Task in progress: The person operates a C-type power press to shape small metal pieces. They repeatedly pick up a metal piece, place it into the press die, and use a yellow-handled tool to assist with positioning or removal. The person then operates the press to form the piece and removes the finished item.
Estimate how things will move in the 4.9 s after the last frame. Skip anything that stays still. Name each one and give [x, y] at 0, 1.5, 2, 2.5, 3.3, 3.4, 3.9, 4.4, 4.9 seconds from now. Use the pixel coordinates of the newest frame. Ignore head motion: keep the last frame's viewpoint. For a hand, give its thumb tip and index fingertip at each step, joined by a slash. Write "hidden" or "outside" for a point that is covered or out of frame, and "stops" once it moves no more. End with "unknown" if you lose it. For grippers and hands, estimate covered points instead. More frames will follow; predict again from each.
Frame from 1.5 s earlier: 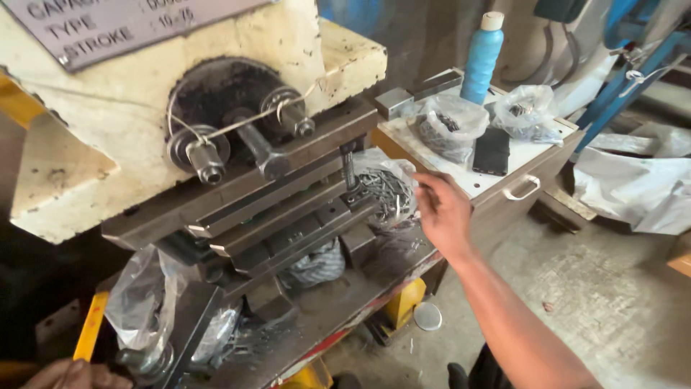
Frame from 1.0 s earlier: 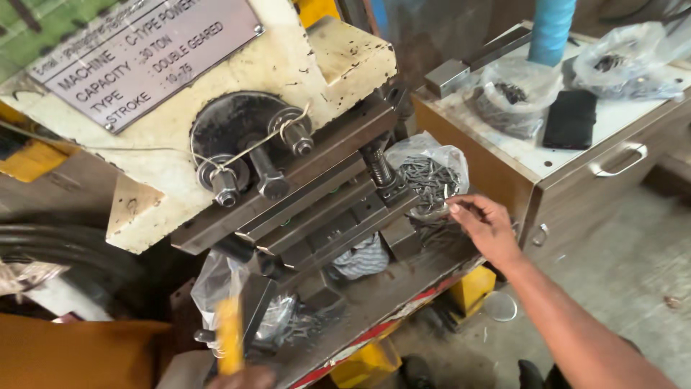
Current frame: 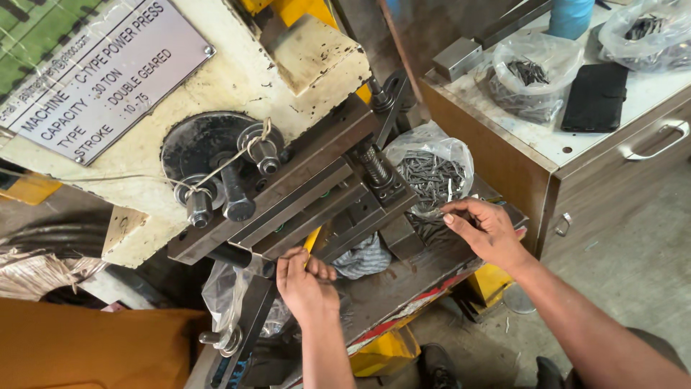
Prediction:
yellow-handled flat tool: [311, 240] hidden hidden [180, 314] [183, 308] [180, 311] stops
right hand: [448, 220]/[446, 213] [356, 248]/[343, 227] [353, 235]/[354, 228] [356, 246]/[350, 206] [352, 218]/[354, 180] [352, 214]/[353, 174] [360, 206]/[363, 168] [377, 241]/[366, 212] [404, 314]/[392, 283]

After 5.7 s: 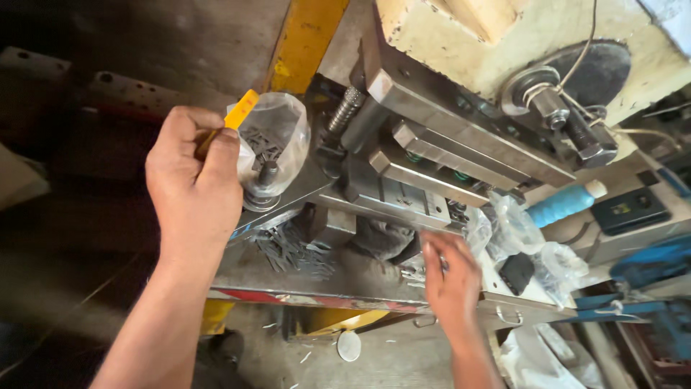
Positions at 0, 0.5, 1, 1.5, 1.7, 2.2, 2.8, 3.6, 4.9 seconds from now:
yellow-handled flat tool: [238, 115] [236, 112] [234, 110] [235, 112] [236, 112] [235, 112] [237, 112] [332, 203] [348, 193]
left hand: [227, 132]/[222, 134] [229, 131]/[224, 127] [228, 129]/[224, 128] [228, 129]/[223, 128] [229, 133]/[224, 134] [229, 129]/[225, 128] [230, 135]/[227, 133] [307, 224]/[308, 221] [329, 201]/[330, 197]
right hand: [426, 247]/[426, 235] [399, 194]/[416, 169] [402, 196]/[416, 173] [401, 197]/[422, 176] [399, 196]/[421, 177] [389, 211]/[428, 178] [395, 215]/[431, 183] [350, 216]/[375, 176] [353, 214]/[388, 162]

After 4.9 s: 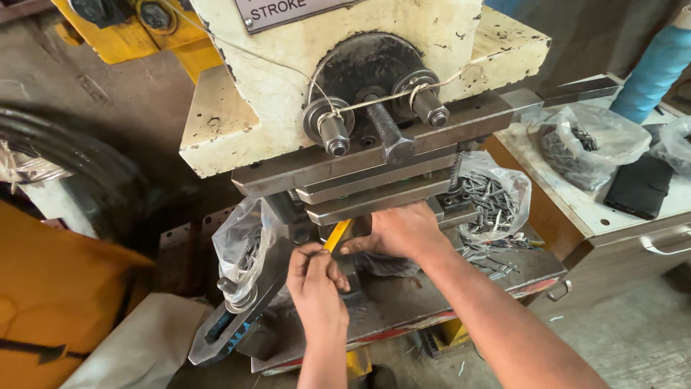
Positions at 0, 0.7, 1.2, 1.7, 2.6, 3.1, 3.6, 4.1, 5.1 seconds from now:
yellow-handled flat tool: [336, 236] [336, 243] [271, 249] [190, 256] [195, 245] [190, 255] [192, 252] [195, 248] [188, 248]
dirty brown rag: hidden hidden hidden hidden [358, 281] [351, 272] [344, 263] [342, 250] hidden
left hand: [322, 252]/[321, 249] [331, 273]/[331, 273] unknown
right hand: [345, 254]/[354, 187] [348, 253]/[357, 193] [340, 261]/[329, 231] [355, 293]/[355, 282] [340, 285]/[332, 264] [333, 254]/[336, 223] [348, 252]/[341, 241] [339, 263]/[327, 213] [367, 234]/[387, 190]

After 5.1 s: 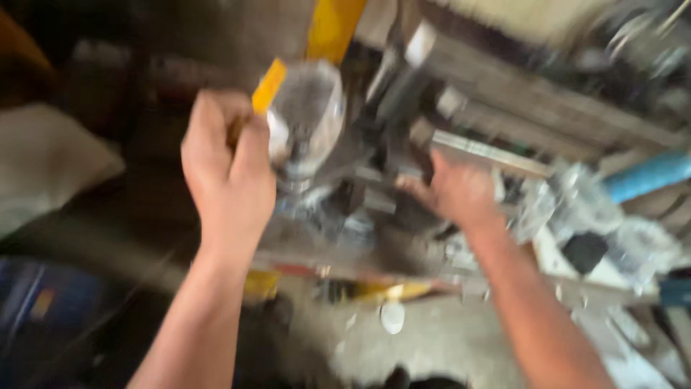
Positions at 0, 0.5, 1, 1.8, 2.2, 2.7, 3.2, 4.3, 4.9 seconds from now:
dirty brown rag: hidden hidden [380, 242] [422, 251] [409, 247] stops
right hand: [405, 185]/[437, 154] [412, 214]/[423, 191] [362, 244]/[369, 236] [419, 262]/[420, 248] [376, 283]/[397, 254] [423, 276]/[420, 267] [420, 178]/[442, 144] [413, 176]/[439, 139] [412, 188]/[443, 127]

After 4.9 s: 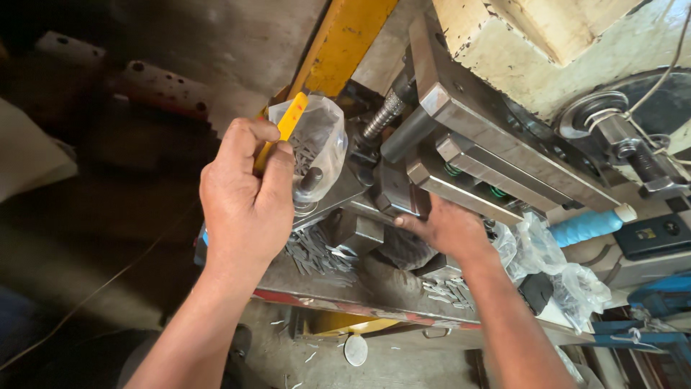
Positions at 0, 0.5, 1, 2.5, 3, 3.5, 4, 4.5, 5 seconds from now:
yellow-handled flat tool: [288, 121] [288, 121] [282, 133] [309, 116] [310, 120] [293, 125] [351, 202] [362, 191] [362, 213]
left hand: [283, 146]/[276, 146] [279, 147]/[274, 146] [268, 147]/[268, 147] [313, 138]/[304, 120] [317, 142]/[301, 116] [264, 158]/[265, 157] [327, 225]/[328, 221] [349, 197]/[349, 192] [339, 228]/[337, 223]
right hand: [397, 223]/[428, 170] [396, 225]/[425, 173] [383, 301]/[401, 283] unknown

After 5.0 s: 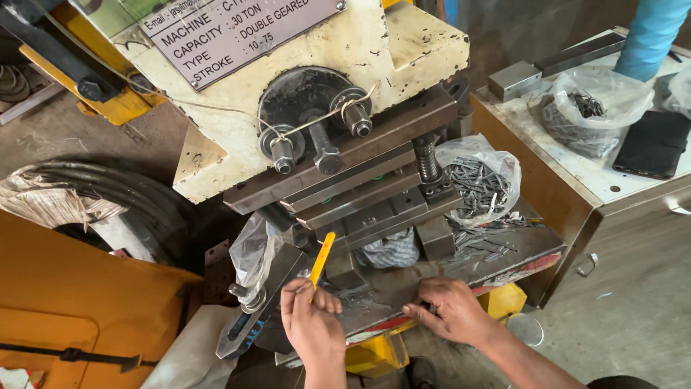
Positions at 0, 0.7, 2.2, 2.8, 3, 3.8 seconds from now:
yellow-handled flat tool: [321, 260] [326, 235] [196, 262] [213, 257] [210, 255] [205, 264]
dirty brown rag: [402, 283] [402, 283] [350, 232] [340, 230] [337, 293] [337, 293]
left hand: [308, 285]/[305, 283] [315, 252]/[311, 248] [200, 283]/[196, 286] [220, 274]/[216, 274] [218, 273]/[217, 273] [210, 282]/[208, 286]
right hand: [406, 310]/[429, 307] [407, 312]/[422, 308] [366, 256]/[362, 218] [346, 243]/[337, 225] [301, 259]/[292, 256] [370, 241]/[370, 201]

